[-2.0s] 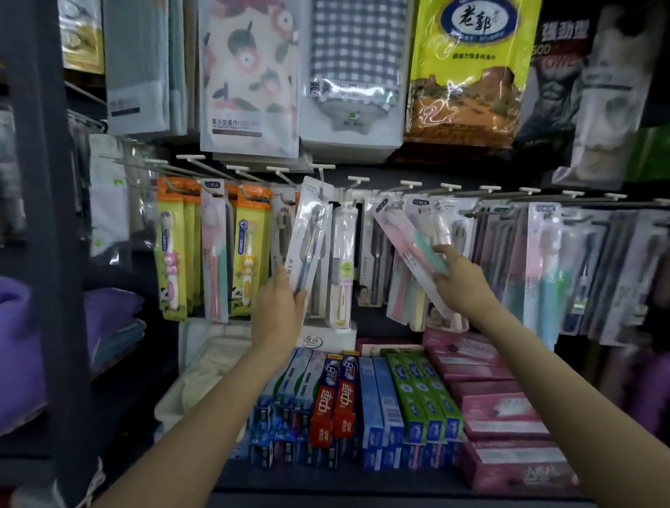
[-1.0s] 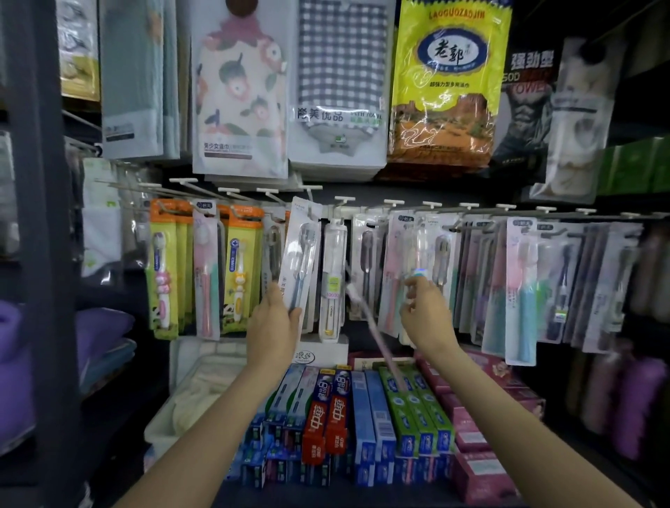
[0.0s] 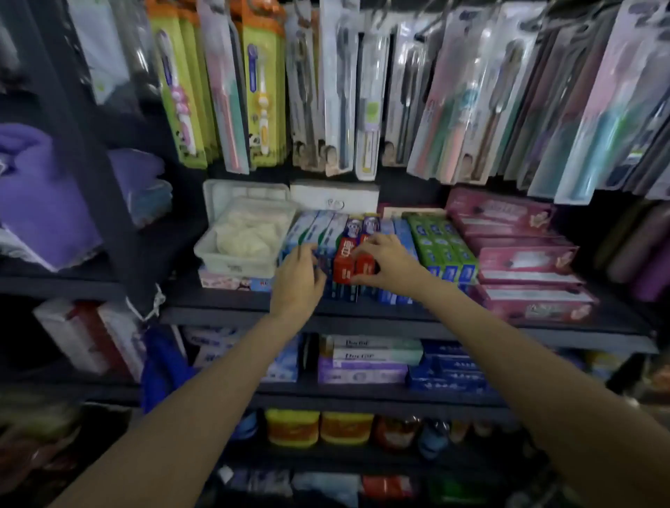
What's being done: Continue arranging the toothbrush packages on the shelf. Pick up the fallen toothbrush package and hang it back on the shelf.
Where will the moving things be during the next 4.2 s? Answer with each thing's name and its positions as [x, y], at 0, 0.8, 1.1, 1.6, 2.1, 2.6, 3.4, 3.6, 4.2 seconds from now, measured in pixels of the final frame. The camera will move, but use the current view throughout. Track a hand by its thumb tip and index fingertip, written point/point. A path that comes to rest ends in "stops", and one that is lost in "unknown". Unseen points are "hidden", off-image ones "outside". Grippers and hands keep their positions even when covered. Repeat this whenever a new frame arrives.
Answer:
pink and green toothbrush package: [355, 427] outside outside outside [317, 473] [374, 286] [512, 127] [555, 119] [546, 98]
clear tube with pink toothbrush and teal label: [464, 110] [464, 110] [464, 110] [464, 110] [464, 110] [464, 110] [464, 110] [464, 110] [470, 97]
left hand: [318, 266]/[315, 245] outside/[303, 486] outside outside [290, 447]/[287, 449] [332, 195]/[335, 200] [434, 85]/[443, 81] [436, 93]/[435, 87] [476, 112]/[455, 101]
right hand: [348, 278]/[353, 255] outside/[348, 494] outside outside [315, 468]/[313, 461] [364, 250]/[370, 219] [492, 86]/[490, 59] [549, 80]/[551, 55] [544, 69]/[551, 53]

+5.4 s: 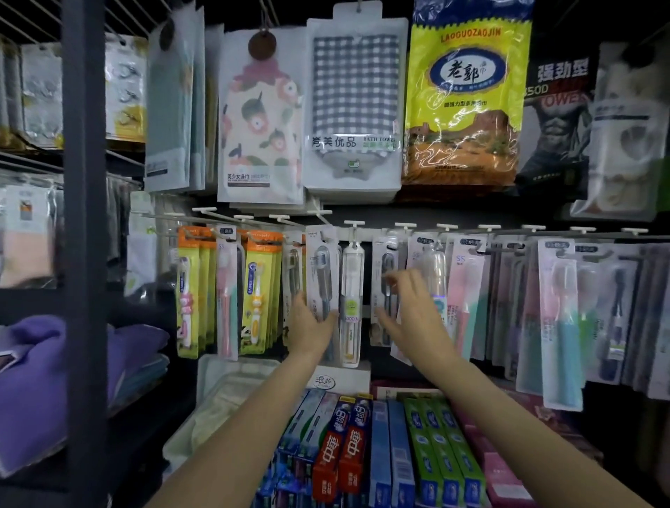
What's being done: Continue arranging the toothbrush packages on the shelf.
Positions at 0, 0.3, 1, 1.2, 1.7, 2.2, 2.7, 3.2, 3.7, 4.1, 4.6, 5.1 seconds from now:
white pack with blue-grey toothbrush: [322, 285] [317, 301] [302, 294] [310, 299] [356, 303] [411, 320] [386, 303] [393, 296] [389, 286] stops
white pack with grey toothbrush: hidden hidden hidden hidden [313, 288] [313, 288] [314, 293] [312, 296] [311, 297] [306, 299] [342, 295] [352, 295]
left hand: [336, 308]/[311, 291] [317, 314]/[316, 304] [288, 311]/[292, 302] [300, 318]/[302, 307] [284, 314]/[291, 309] [324, 303]/[311, 288] [311, 301]/[306, 309] [309, 300]/[308, 306] [307, 301]/[310, 303] [285, 323]/[290, 316] [256, 328]/[262, 319] [279, 325]/[287, 317]
right hand: [374, 303]/[379, 273] [329, 309]/[339, 296] [319, 311]/[330, 301] [334, 284]/[330, 279] [357, 297]/[336, 274] [405, 298]/[404, 297] [388, 290]/[393, 271] [392, 295]/[407, 277] [373, 316]/[393, 290] [318, 307]/[328, 279] [363, 289]/[347, 258] [378, 281]/[354, 257]

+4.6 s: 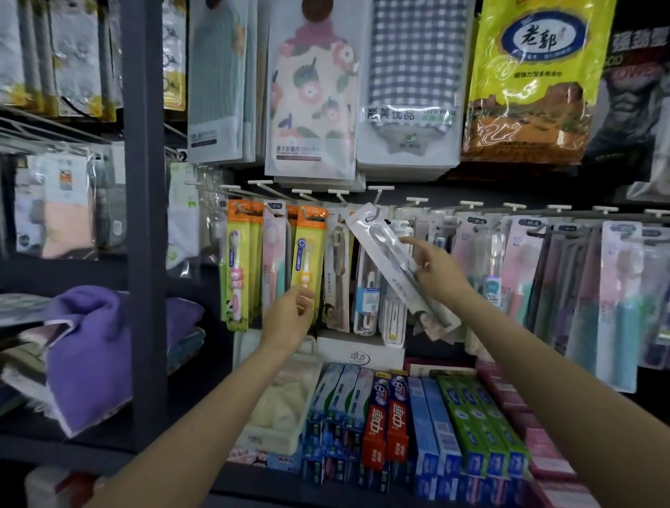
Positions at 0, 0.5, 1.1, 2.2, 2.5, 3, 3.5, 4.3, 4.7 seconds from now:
white pack with grey toothbrush: [401, 272] [412, 272] [517, 304] [569, 298] [557, 297] [551, 289] stops
clear toothbrush case with blue label: [367, 288] [367, 288] [367, 288] [367, 288] [367, 288] [367, 288] [367, 288] [375, 271] [400, 258]
clear tube with pink toothbrush and teal label: [492, 283] [492, 283] [492, 283] [508, 288] [503, 290] [489, 290] [483, 288] stops
left hand: [308, 304]/[313, 295] [333, 301]/[339, 293] [354, 306]/[356, 298] [480, 310]/[466, 298] [475, 313]/[466, 300] [459, 340]/[445, 320] [367, 327]/[365, 314] [290, 311]/[292, 291] [306, 311]/[306, 289]
right hand: [417, 268]/[400, 236] [435, 260]/[409, 235] [524, 291]/[515, 292] [591, 287]/[585, 279] [579, 286]/[578, 279] [564, 294]/[549, 280] [424, 295]/[431, 284] [365, 288]/[388, 273] [407, 283]/[413, 245]

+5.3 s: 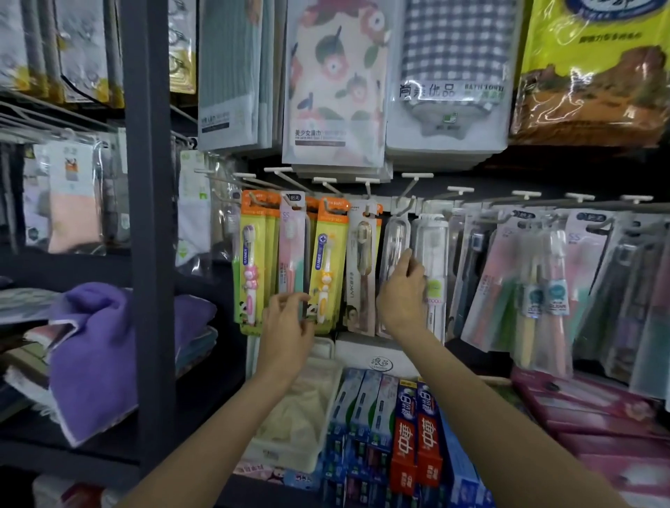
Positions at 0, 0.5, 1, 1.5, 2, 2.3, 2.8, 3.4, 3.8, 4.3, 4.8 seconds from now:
white pack with brown toothbrush: [361, 267] [362, 271] [406, 272] [401, 267] [362, 277] [362, 267] stops
pink and green toothbrush package: [292, 251] [292, 251] [292, 251] [292, 251] [292, 251] [292, 251] [291, 263] [340, 248] [385, 296] [624, 330] [617, 315]
left hand: [305, 320]/[309, 292] [293, 320]/[298, 295] [313, 323]/[319, 297] [303, 321]/[307, 295] [327, 311]/[331, 304] [270, 275]/[253, 256] [264, 292]/[237, 260] [256, 294]/[232, 267] [261, 285]/[243, 258] [445, 305]/[440, 269] [485, 323]/[481, 286]
right hand: [390, 286]/[409, 249] [362, 270]/[366, 275] [403, 250]/[400, 238] [401, 255]/[404, 245] [367, 282]/[372, 276] [317, 269]/[318, 254] [283, 284]/[295, 290] [353, 254]/[331, 223] [394, 302]/[377, 271] [624, 328]/[637, 306] [625, 307]/[640, 294]

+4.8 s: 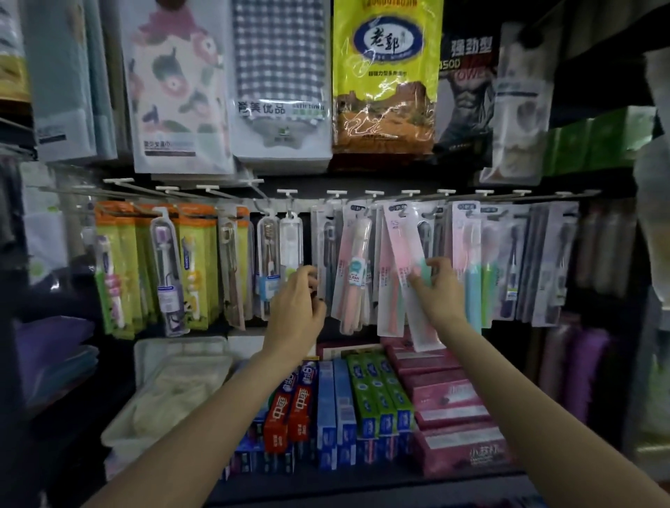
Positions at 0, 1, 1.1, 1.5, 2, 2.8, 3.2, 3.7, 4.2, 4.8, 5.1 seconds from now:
pink and green toothbrush package: [412, 278] hidden hidden hidden [396, 263] stops
clear case with purple toothbrush: [169, 274] [165, 270] [168, 272] [156, 280] [199, 268] [279, 294] [282, 271] [293, 263] [262, 264] stops
left hand: [317, 296]/[313, 267] [127, 333]/[139, 292] [128, 337]/[140, 298] [104, 335]/[114, 297] [123, 333]/[122, 298] [150, 302]/[157, 269] [183, 309]/[189, 275] [187, 307]/[194, 276] [184, 315]/[193, 283] [198, 325]/[207, 293] [197, 329]/[207, 301]
right hand: [413, 271]/[426, 260] [161, 303]/[184, 274] [155, 305]/[183, 282] [131, 312]/[159, 293] [196, 291]/[191, 238] [274, 326]/[280, 275] [279, 298]/[289, 250] [296, 288]/[295, 240] [287, 291]/[303, 277] [319, 279]/[330, 262] [311, 278]/[308, 263]

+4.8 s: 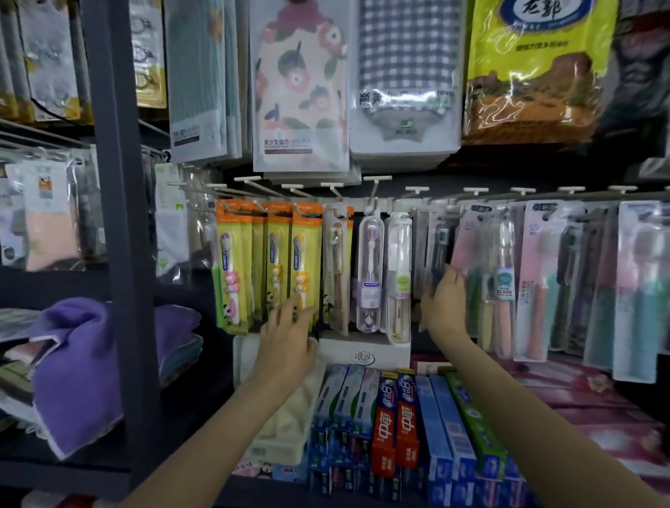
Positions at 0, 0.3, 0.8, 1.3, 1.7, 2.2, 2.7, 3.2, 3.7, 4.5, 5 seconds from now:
white pack with blue-grey toothbrush: [440, 257] [431, 259] [443, 254] [434, 269] [434, 274] [403, 261] [414, 263] [425, 273] [439, 272] stops
clear tube with pink toothbrush and teal label: [505, 285] [505, 285] [505, 285] [505, 285] [505, 285] [505, 285] [505, 285] [518, 283] [519, 283] [499, 284] [499, 284]
left hand: [309, 330]/[317, 296] [308, 333]/[316, 304] [300, 333]/[308, 300] [316, 336]/[323, 305] [410, 310]/[404, 295] [377, 292]/[371, 282] [395, 306]/[388, 293] [413, 319]/[408, 311] [418, 350]/[404, 327] [317, 323]/[317, 290] [272, 325]/[278, 294]
right hand: [430, 288]/[442, 269] [417, 285]/[411, 269] [420, 265]/[451, 246] [405, 277]/[431, 278] [441, 312]/[434, 303] [470, 323]/[458, 313] [475, 313]/[518, 287] [506, 321]/[515, 314] [511, 325]/[515, 312] [371, 302]/[385, 285] [339, 283]/[347, 271]

